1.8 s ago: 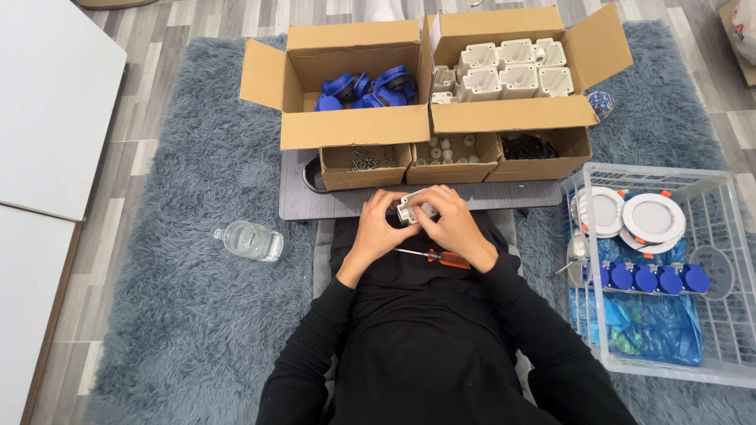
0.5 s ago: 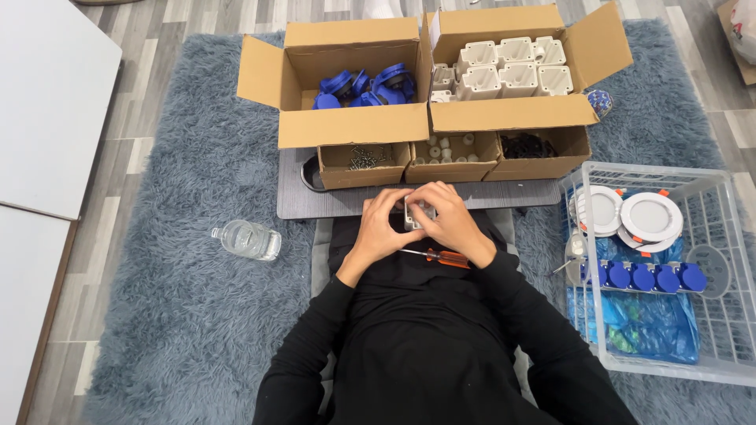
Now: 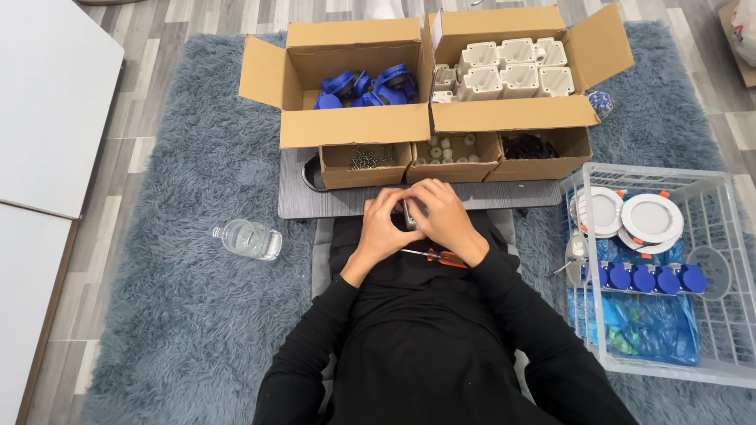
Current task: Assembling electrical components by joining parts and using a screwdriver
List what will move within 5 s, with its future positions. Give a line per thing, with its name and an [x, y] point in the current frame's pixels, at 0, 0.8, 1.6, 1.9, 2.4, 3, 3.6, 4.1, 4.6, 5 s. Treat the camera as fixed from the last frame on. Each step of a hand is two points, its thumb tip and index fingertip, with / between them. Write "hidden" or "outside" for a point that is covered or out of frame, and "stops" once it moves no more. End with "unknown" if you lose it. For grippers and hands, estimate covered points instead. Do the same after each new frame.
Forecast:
right hand: [409, 199]/[404, 198] [407, 202]/[404, 201] [410, 201]/[406, 203] [410, 202]/[406, 202] [412, 202]/[407, 203] [432, 197]/[427, 194] [439, 196]/[438, 190] [440, 198]/[440, 193] [436, 202]/[435, 197] [431, 200]/[426, 197]

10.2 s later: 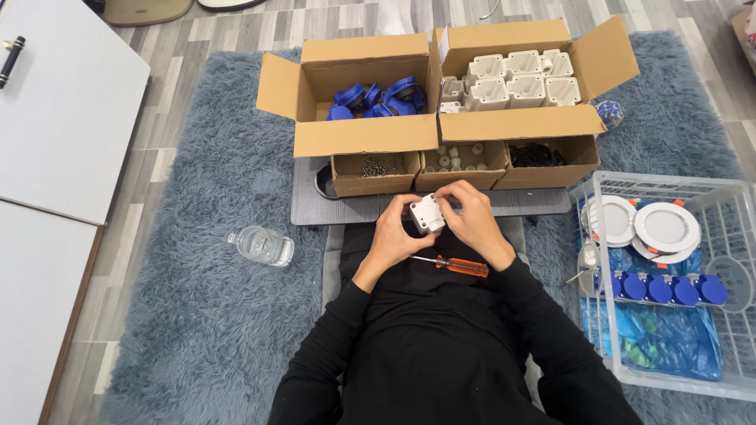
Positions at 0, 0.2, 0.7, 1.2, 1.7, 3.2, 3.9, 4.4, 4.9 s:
left hand: [435, 237]/[419, 200] [436, 238]/[419, 200] [435, 238]/[419, 200] [435, 239]/[420, 200] [435, 239]/[419, 199] [436, 237]/[418, 199] [435, 238]/[419, 198] [434, 238]/[419, 198] [420, 226]/[416, 204]
right hand: [440, 200]/[435, 198] [431, 212]/[425, 211] [423, 218]/[421, 218] [424, 219]/[421, 219] [424, 219]/[421, 220] [427, 216]/[422, 217] [427, 217]/[423, 220] [435, 214]/[428, 212] [456, 205]/[450, 202]

